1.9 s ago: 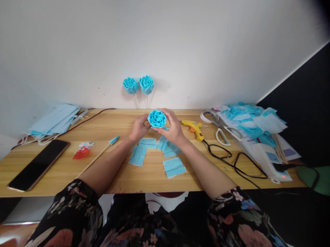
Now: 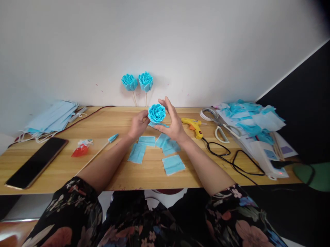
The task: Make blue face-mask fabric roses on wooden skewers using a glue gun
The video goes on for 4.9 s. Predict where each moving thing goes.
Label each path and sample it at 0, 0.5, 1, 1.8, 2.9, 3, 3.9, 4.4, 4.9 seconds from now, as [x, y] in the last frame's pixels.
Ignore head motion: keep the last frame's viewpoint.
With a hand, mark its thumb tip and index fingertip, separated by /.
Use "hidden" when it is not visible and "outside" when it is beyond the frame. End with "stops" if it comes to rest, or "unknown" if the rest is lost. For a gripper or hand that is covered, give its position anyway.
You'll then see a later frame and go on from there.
blue fabric rose on a wooden skewer: [157, 113] [157, 113] [150, 83] [162, 81] stops
left hand: [151, 117]/[153, 117] [150, 116]/[150, 115] [153, 93]/[152, 95] [159, 92]/[160, 94] unknown
right hand: [153, 128]/[165, 96] [153, 124]/[159, 101] [160, 116]/[158, 122] [158, 120]/[156, 125] [158, 120]/[157, 126] [158, 120]/[156, 126] [157, 121]/[155, 125] [161, 116]/[157, 118] [166, 111]/[161, 112]

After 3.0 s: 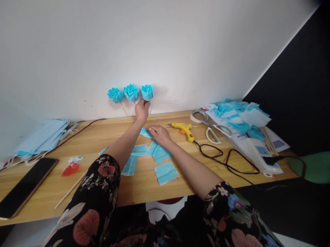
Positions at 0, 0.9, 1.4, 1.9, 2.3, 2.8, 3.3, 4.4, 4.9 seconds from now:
strip of folded blue petals: [145, 133] [145, 133] [145, 133] [145, 133] [145, 133] [145, 133] [145, 133] [145, 130] [136, 132]
left hand: [147, 103]/[149, 103] [146, 116]/[147, 109] [138, 130]/[141, 126] [152, 155]/[157, 155] [156, 158]/[158, 160] [137, 138]/[143, 137] [148, 152]/[153, 154] [127, 131]/[134, 129] [133, 135]/[141, 132]
right hand: [148, 128]/[148, 133] [148, 129]/[147, 133] [151, 123]/[148, 126] [155, 118]/[151, 120] [156, 116]/[153, 120] [156, 119]/[153, 121] [157, 127]/[155, 128] [152, 126]/[152, 128] [151, 131]/[146, 131]

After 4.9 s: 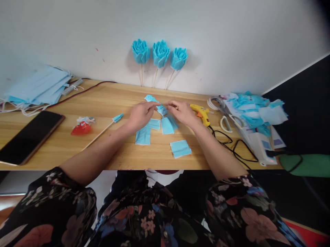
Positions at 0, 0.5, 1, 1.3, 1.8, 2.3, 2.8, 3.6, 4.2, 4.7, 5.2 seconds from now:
left hand: [153, 107]/[160, 105] [157, 111]/[162, 110] [155, 109]/[160, 108] [161, 120]/[166, 122] [160, 127]/[163, 133] [158, 119]/[164, 122] [160, 117]/[165, 120] [158, 122]/[166, 125] [160, 123]/[168, 126] [161, 123]/[169, 125] [160, 118]/[166, 118]
right hand: [170, 107]/[164, 105] [176, 125]/[166, 130] [175, 115]/[167, 115] [172, 119]/[170, 120] [177, 117]/[176, 118] [173, 116]/[168, 116] [175, 117]/[171, 105] [175, 117]/[170, 105] [179, 113]/[175, 104] [178, 112]/[174, 114] [170, 118]/[170, 121]

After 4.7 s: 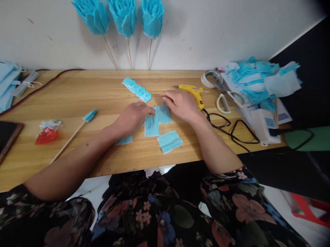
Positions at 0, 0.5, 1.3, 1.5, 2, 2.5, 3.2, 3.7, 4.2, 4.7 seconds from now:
blue mask fabric rectangle with white back: [152, 126] [152, 126] [153, 114] [147, 110] [140, 105] [142, 106] [154, 90] [154, 90] [155, 90] [160, 83]
blue mask fabric rectangle: [134, 122] [134, 122] [134, 122] [134, 122] [134, 122] [134, 122] [137, 116] [140, 114] stops
left hand: [144, 114]/[154, 116] [139, 109]/[149, 108] [131, 101]/[141, 100] [137, 99]/[142, 100] [143, 106]/[141, 111] [146, 106]/[142, 111] [133, 108]/[134, 110] [138, 108]/[140, 101] [135, 107]/[137, 104] [139, 108]/[144, 104]
right hand: [163, 98]/[160, 100] [153, 107]/[154, 111] [157, 109]/[157, 102] [154, 111]/[152, 98] [150, 116]/[147, 98] [149, 108]/[144, 94] [159, 92]/[157, 78] [162, 92]/[160, 78] [162, 93]/[161, 79] [168, 86]/[167, 75]

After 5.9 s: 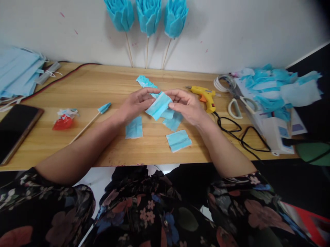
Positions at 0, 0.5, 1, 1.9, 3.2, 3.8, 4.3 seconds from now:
blue mask fabric rectangle with white back: [159, 106] [165, 96] [172, 96] [164, 111] [161, 108] [153, 89] [148, 81]
left hand: [160, 100]/[161, 95] [149, 104]/[153, 102] unknown
right hand: [167, 105]/[162, 95] [172, 97]/[170, 86] [177, 92]/[174, 79] [167, 107]/[161, 85] [168, 105]/[161, 89] [167, 99]/[160, 93] [166, 95]/[155, 87]

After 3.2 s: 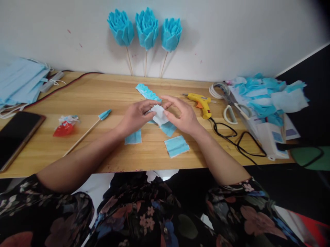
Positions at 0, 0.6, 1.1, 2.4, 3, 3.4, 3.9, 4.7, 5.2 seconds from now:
blue mask fabric rectangle with white back: [159, 115] [151, 97] [146, 90] [152, 96] [154, 98] [155, 97] [152, 98] [151, 100] [153, 97]
left hand: [158, 113]/[160, 105] [148, 98]/[148, 93] [143, 92]/[143, 89] [153, 103]/[150, 88] [151, 103]/[150, 86] [155, 102]/[154, 108] [152, 99]/[149, 107] [155, 102]/[149, 113] [155, 102]/[152, 112]
right hand: [166, 112]/[158, 97] [164, 107]/[158, 101] [163, 102]/[153, 95] [161, 100]/[161, 102] [155, 108]/[154, 90] [156, 106]/[157, 88] [161, 108]/[152, 98] [157, 104]/[159, 105] [158, 102]/[160, 99]

